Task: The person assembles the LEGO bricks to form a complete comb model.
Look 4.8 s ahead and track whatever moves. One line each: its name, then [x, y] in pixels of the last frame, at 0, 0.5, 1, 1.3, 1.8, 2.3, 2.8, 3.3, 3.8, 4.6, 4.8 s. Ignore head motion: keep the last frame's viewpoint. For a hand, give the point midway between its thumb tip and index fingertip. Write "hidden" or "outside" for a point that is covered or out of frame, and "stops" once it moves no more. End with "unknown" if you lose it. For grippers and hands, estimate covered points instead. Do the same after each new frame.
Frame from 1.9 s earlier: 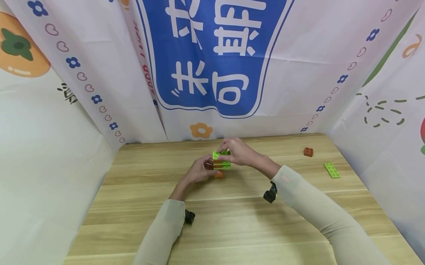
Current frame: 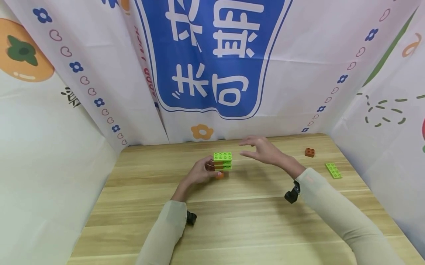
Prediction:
small orange square LEGO brick: [309, 152] [309, 152] [309, 152] [309, 152] [309, 152] [309, 152] [309, 152] [309, 152] [307, 154] [302, 158] [302, 158]
right hand: [234, 149] [247, 152] [258, 154] [265, 154] [279, 152] [291, 152] [295, 153] [297, 154] [296, 155] [295, 159] [295, 159]

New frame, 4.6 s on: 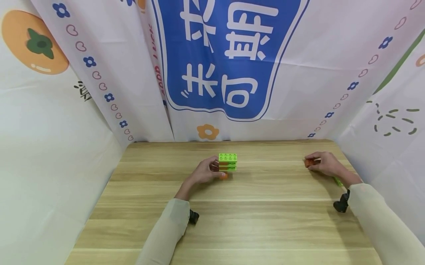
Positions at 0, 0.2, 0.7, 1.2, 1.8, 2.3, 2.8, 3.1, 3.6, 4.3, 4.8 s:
small orange square LEGO brick: [309, 163] [309, 162] [307, 162] [302, 159] [292, 158] [283, 159] [274, 159] [268, 157] [259, 156] [246, 154] [237, 153]
right hand: [300, 163] [300, 163] [299, 162] [294, 160] [284, 159] [275, 160] [265, 160] [259, 159] [250, 157] [237, 155] [228, 155]

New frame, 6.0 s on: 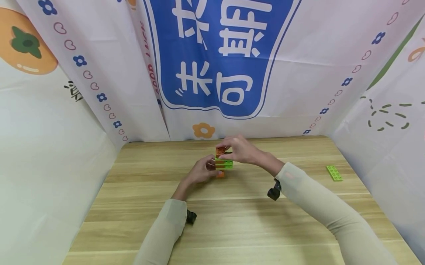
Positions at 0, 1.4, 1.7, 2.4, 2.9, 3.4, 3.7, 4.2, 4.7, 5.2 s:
right hand: [212, 153] [212, 153] [212, 153] [212, 153] [218, 151] [230, 152] [237, 155] [250, 159] [263, 162] [276, 165]

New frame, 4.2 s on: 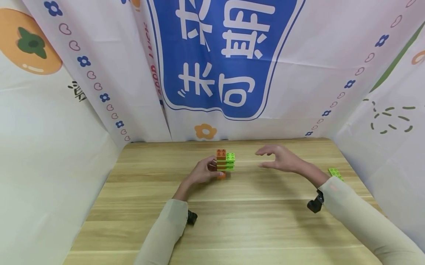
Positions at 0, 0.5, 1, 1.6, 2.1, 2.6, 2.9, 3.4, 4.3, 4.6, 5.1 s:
right hand: [252, 160] [264, 163] [277, 166] [290, 169] [301, 172] [310, 174] [314, 174] [320, 176] stops

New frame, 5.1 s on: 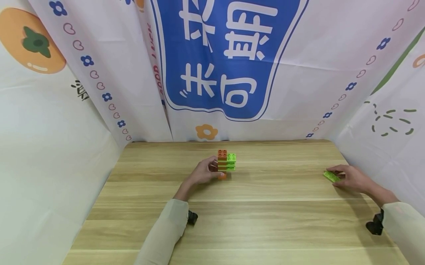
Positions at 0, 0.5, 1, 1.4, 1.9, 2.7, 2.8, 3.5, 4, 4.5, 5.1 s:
flat lime green LEGO plate: [331, 177] [328, 176] [322, 174] [313, 173] [302, 169] [285, 166] [282, 165] [268, 161] [262, 158] [253, 155] [243, 152]
right hand: [322, 178] [319, 177] [313, 174] [304, 173] [292, 170] [275, 167] [273, 167] [260, 162] [253, 159] [244, 156] [235, 153]

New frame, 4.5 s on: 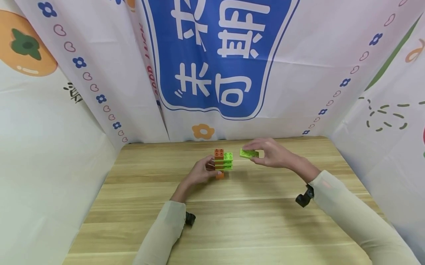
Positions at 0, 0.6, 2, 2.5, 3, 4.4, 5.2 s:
flat lime green LEGO plate: [249, 154] [239, 151] [225, 151] stops
right hand: [241, 155] [231, 152] [217, 152] stops

